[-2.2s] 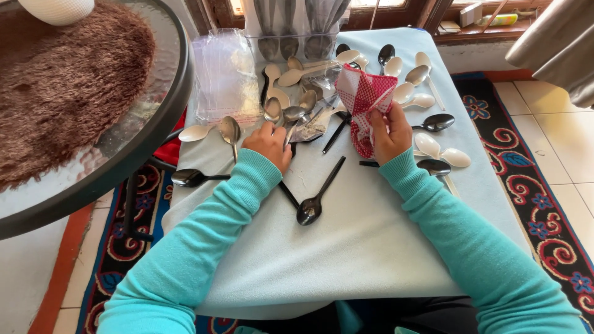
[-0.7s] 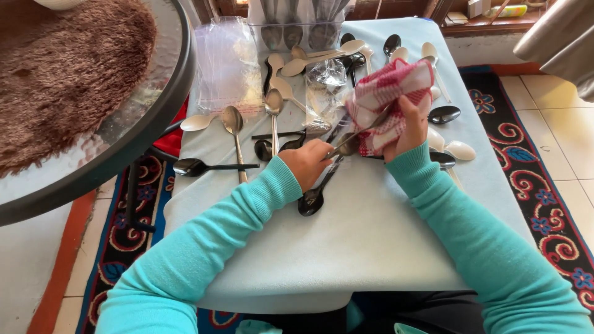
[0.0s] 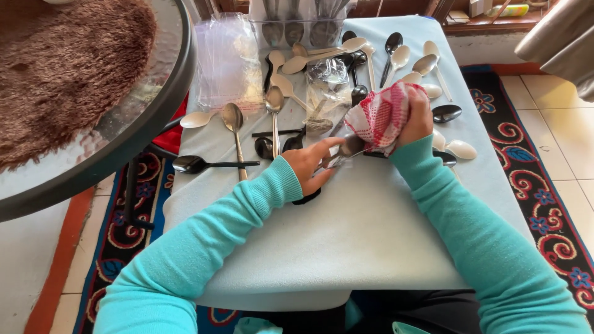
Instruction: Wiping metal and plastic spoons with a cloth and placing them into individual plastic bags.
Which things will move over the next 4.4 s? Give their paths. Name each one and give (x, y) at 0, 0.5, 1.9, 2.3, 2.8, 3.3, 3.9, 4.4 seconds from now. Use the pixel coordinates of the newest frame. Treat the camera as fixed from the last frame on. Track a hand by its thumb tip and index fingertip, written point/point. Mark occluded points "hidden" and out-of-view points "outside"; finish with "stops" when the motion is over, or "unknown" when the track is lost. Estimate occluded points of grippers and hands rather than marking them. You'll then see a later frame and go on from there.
red and white checkered cloth: (381, 116) (375, 130) (369, 139) (379, 127) (395, 136) (386, 132) (375, 131) (382, 132)
pair of metal spoons: (342, 152) (334, 158) (340, 168) (356, 160) (328, 154) (334, 166) (353, 157) (371, 159)
left hand: (329, 172)/(342, 139) (332, 168)/(345, 142) (338, 173)/(349, 149) (340, 164)/(346, 158) (333, 154)/(333, 142) (344, 164)/(350, 155) (348, 177)/(357, 155) (343, 181)/(359, 172)
right hand: (408, 85)/(397, 101) (364, 131)/(362, 136) (364, 115)/(353, 121) (412, 100)/(402, 96) (351, 175)/(333, 137) (354, 163)/(343, 145) (412, 99)/(386, 113) (428, 95)/(413, 94)

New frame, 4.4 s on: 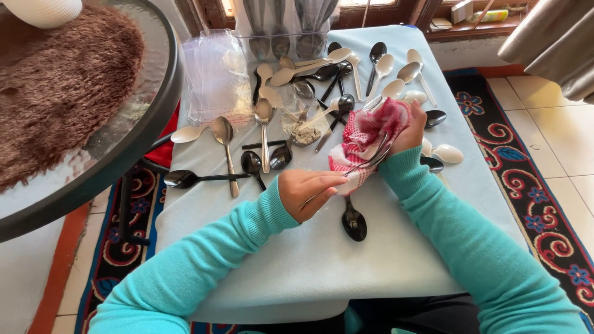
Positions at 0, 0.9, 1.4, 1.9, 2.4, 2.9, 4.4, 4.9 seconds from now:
red and white checkered cloth: (369, 139) (355, 158) (355, 164) (366, 154) (376, 123) stops
pair of metal spoons: (357, 167) (347, 190) (347, 173) (305, 136) (279, 118) (292, 140) (288, 148) (292, 140)
left hand: (331, 190)/(346, 180) (342, 205)/(347, 186) (331, 181)/(332, 178) (305, 153)/(311, 154) (288, 138)/(293, 136) (302, 154)/(312, 155) (303, 148)/(317, 150) (312, 153)/(313, 136)
right hand: (411, 102)/(397, 102) (365, 152)/(348, 151) (395, 110)/(359, 137) (423, 107)/(382, 120) (398, 102)/(441, 82) (304, 203)/(313, 191) (317, 169)/(319, 157) (322, 161)/(318, 167)

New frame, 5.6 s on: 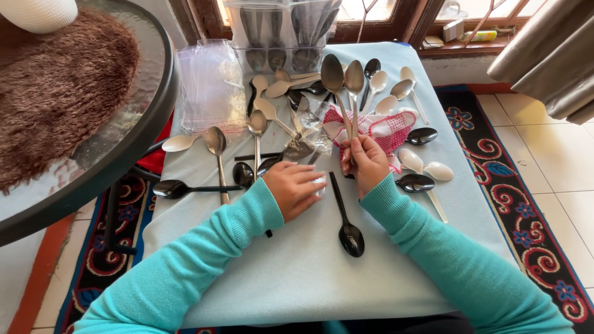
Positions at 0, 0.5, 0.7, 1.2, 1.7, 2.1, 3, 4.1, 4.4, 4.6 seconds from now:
pair of metal spoons: (348, 109) (346, 111) (344, 110) (345, 111) (340, 116) (335, 118) (300, 142) (292, 151) (293, 148) (298, 154)
clear plastic zip bag: (306, 153) (245, 113) (226, 95) (274, 114) (280, 139) (257, 115) (236, 107) stops
left hand: (320, 197)/(325, 185) (204, 113)/(220, 102) (200, 122)/(207, 93) (295, 167)/(289, 139) (266, 150)/(248, 151) (232, 119)/(231, 127) (225, 113)/(226, 111) (247, 132)/(235, 115) (249, 132)/(231, 107) (246, 131)/(227, 106)
right hand: (354, 138)/(345, 143) (353, 137)/(344, 142) (353, 137)/(343, 142) (353, 136)/(343, 141) (350, 138)/(341, 143) (346, 140)/(337, 146) (325, 159)/(319, 167) (313, 173)/(311, 170) (317, 167)/(316, 167) (325, 158)/(323, 163)

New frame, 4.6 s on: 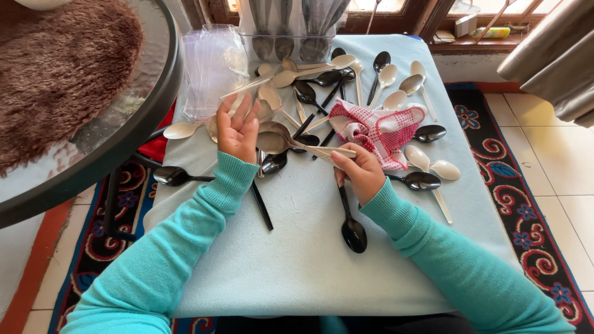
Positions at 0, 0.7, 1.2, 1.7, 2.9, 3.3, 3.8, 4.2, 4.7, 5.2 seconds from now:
pair of metal spoons: (306, 148) (316, 136) (318, 128) (305, 136) (294, 149) (295, 147) (300, 136) stops
clear plastic zip bag: (249, 97) (255, 102) (266, 101) (260, 98) (244, 101) (248, 100) (256, 107) stops
left hand: (254, 122)/(235, 96) (250, 118)/(252, 94) (273, 130)/(267, 105) (270, 129)/(256, 100) (241, 121)/(236, 95) (242, 119)/(239, 93) (251, 119)/(252, 97) (247, 115)/(253, 97) (255, 128)/(259, 98) (256, 120)/(256, 97)
right hand: (334, 153)/(332, 158) (354, 139)/(351, 142) (355, 138)/(351, 140) (333, 154)/(332, 157) (325, 166)/(316, 176) (328, 163)/(318, 172) (331, 155)/(322, 161) (332, 153)/(326, 160) (334, 152)/(327, 154) (337, 150)/(331, 154)

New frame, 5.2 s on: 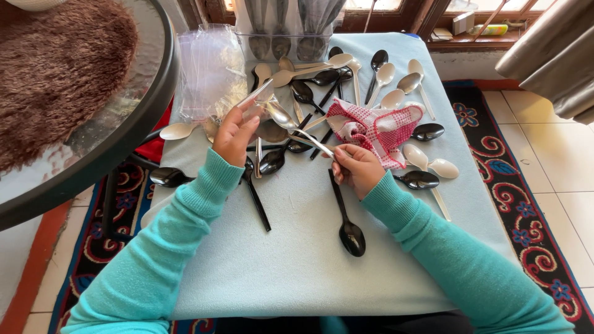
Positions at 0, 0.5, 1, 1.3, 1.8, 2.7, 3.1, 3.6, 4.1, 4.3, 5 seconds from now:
pair of metal spoons: (299, 134) (302, 128) (300, 134) (302, 127) (317, 156) (319, 153) (303, 142) (365, 252) (282, 136) (285, 138) (279, 142)
clear plastic zip bag: (257, 104) (267, 108) (264, 113) (279, 108) (285, 153) (321, 154) (314, 141) (407, 239) (276, 95) (275, 87) (262, 98)
left hand: (253, 119)/(253, 96) (279, 138)/(262, 106) (260, 128)/(256, 109) (292, 147)/(283, 119) (319, 178)/(323, 167) (260, 140)/(278, 134) (265, 132)/(261, 110) (343, 274)/(364, 240) (293, 148)/(283, 135) (295, 148)/(290, 136) (285, 142)/(293, 138)
right hand: (335, 149)/(328, 152) (336, 147)/(326, 149) (334, 150)/(324, 151) (337, 147)/(324, 148) (361, 142)/(340, 160) (339, 157)/(342, 139) (343, 118)/(329, 126) (417, 187)/(402, 213) (315, 60)/(301, 61) (289, 97)/(289, 83) (292, 101)/(288, 92)

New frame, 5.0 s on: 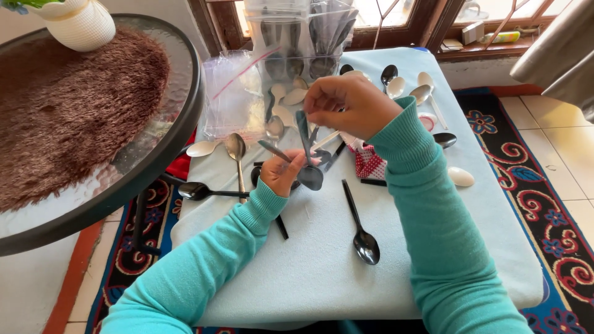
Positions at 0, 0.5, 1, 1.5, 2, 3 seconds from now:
pair of metal spoons: (300, 156) (300, 160) (306, 160) (301, 163) (302, 165) (302, 169)
clear plastic zip bag: (283, 116) (289, 117) (296, 117) (289, 126) (294, 149) (303, 156)
left hand: (305, 156)/(313, 152) (294, 154)/(299, 137) (292, 149)/(297, 137) (269, 131)/(271, 129) (273, 137)/(275, 135) (290, 148)/(283, 139)
right hand: (312, 118)/(308, 110) (317, 100)/(332, 84) (315, 112)/(317, 96) (309, 122)/(296, 96) (311, 124)/(308, 112) (304, 147)/(296, 126)

